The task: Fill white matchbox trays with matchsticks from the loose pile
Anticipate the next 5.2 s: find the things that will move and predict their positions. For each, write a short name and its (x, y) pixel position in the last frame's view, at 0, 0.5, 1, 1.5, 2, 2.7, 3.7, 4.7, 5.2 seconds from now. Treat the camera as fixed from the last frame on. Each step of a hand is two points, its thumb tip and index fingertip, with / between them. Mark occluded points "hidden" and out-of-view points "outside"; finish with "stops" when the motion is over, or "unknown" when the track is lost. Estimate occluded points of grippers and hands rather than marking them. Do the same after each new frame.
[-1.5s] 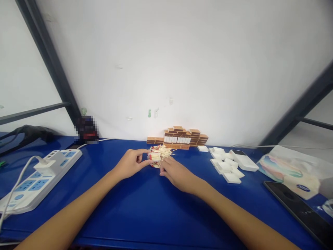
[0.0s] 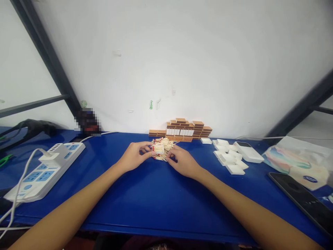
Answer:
white matchbox tray: (158, 149) (157, 147) (158, 149) (162, 155) (164, 157) (163, 156) (156, 145) stops
left hand: (156, 153)/(155, 146) (156, 152)/(154, 144) (156, 153)/(154, 145) (160, 160)/(160, 152) (162, 162)/(162, 154) (162, 161)/(161, 152) (153, 149)/(152, 143) stops
right hand: (169, 158)/(168, 160) (167, 158)/(168, 156) (166, 157)/(167, 158) (170, 149)/(171, 152) (166, 156)/(167, 158) (167, 157)/(168, 159) (172, 146)/(173, 153) (165, 163)/(164, 164) (162, 163)/(163, 164)

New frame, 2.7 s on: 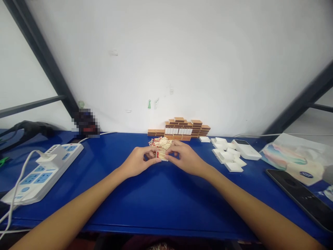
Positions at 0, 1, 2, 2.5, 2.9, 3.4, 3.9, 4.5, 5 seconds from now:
white matchbox tray: (162, 156) (155, 145) (153, 143) (153, 144) (155, 147) (164, 156) (163, 156) (154, 144) (150, 142)
left hand: (161, 160)/(160, 152) (152, 148)/(151, 142) (152, 148)/(150, 142) (152, 148)/(150, 142) (153, 151)/(152, 143) (163, 160)/(163, 152) (162, 160)/(162, 151) (153, 148)/(151, 142) (149, 146)/(147, 141)
right hand: (167, 156)/(168, 158) (171, 145)/(173, 152) (164, 162)/(164, 163) (161, 163)/(163, 164) (169, 154)/(170, 157) (166, 153)/(167, 154) (167, 155)/(168, 156) (170, 150)/(168, 150) (158, 161)/(160, 161)

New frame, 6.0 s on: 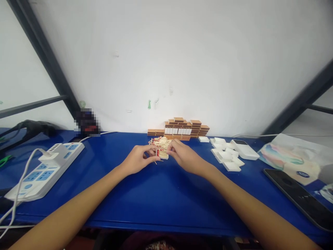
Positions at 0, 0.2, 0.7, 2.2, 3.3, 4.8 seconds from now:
white matchbox tray: (162, 154) (164, 158) (165, 157) (163, 153) (150, 136) (155, 145)
left hand: (160, 158)/(160, 150) (163, 161)/(163, 152) (162, 160)/(163, 151) (161, 157)/(160, 148) (148, 140)/(146, 135) (154, 149)/(152, 143)
right hand: (169, 151)/(170, 153) (168, 153)/(169, 154) (168, 154)/(170, 155) (168, 151)/(169, 154) (158, 163)/(159, 164) (168, 148)/(169, 150)

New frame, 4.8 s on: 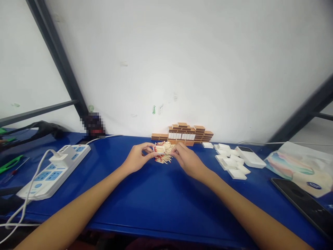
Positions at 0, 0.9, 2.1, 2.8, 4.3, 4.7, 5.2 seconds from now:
white matchbox tray: (159, 149) (160, 149) (156, 144) (155, 145) (157, 147) (166, 156) (169, 158)
red-tipped matchstick: hidden hidden hidden (158, 166) (161, 173) stops
left hand: (158, 153)/(156, 147) (158, 152)/(157, 146) (154, 147)/(153, 143) (154, 147)/(152, 143) (155, 149)/(153, 144) (164, 159)/(163, 152) (167, 162)/(166, 155)
right hand: (172, 153)/(173, 155) (173, 151)/(173, 152) (163, 162)/(162, 163) (160, 165)/(162, 166) (168, 164)/(170, 167) (173, 152)/(174, 154) (172, 155)/(173, 157)

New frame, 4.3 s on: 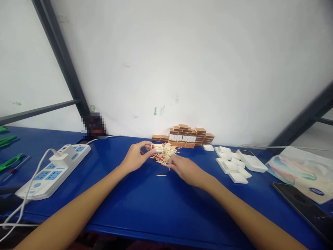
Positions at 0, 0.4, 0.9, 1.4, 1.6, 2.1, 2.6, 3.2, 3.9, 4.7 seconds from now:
white matchbox tray: (158, 148) (166, 158) (169, 160) (169, 160) (169, 160) (168, 159) (168, 159) (168, 159) (167, 157) (165, 155)
left hand: (156, 150)/(154, 146) (164, 160)/(164, 153) (168, 163)/(166, 156) (167, 163)/(166, 155) (167, 163)/(166, 156) (166, 162)/(165, 155) (167, 163)/(165, 154) (166, 161)/(166, 154) (165, 161)/(163, 154) (164, 158)/(162, 149)
right hand: (168, 166)/(170, 169) (173, 154)/(175, 156) (172, 157)/(174, 159) (172, 157)/(174, 160) (173, 156)/(175, 159) (173, 158)/(175, 161) (172, 158)/(173, 161) (173, 158)/(167, 159) (210, 134)/(209, 137) (212, 134)/(216, 138)

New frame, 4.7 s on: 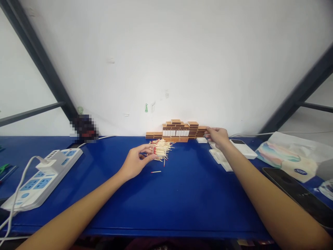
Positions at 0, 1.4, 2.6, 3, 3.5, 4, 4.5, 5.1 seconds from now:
white matchbox tray: (159, 151) (157, 148) (163, 166) (164, 174) hidden hidden hidden hidden
brown matchbox sleeve: (202, 128) (169, 148) (167, 159) (164, 168) (158, 162) (158, 164) (163, 161) (152, 133)
left hand: (157, 155)/(156, 146) (155, 152)/(155, 143) (165, 176)/(164, 149) (168, 188)/(171, 154) (163, 173)/(164, 153) (163, 174)/(167, 156) (165, 172)/(166, 148) (151, 137)/(151, 132)
right hand: (204, 126)/(208, 130) (174, 150)/(178, 155) (170, 152)/(170, 152) (166, 159)/(164, 150) (169, 153)/(164, 153) (166, 158)/(164, 169) (165, 155)/(168, 166) (170, 151)/(168, 157)

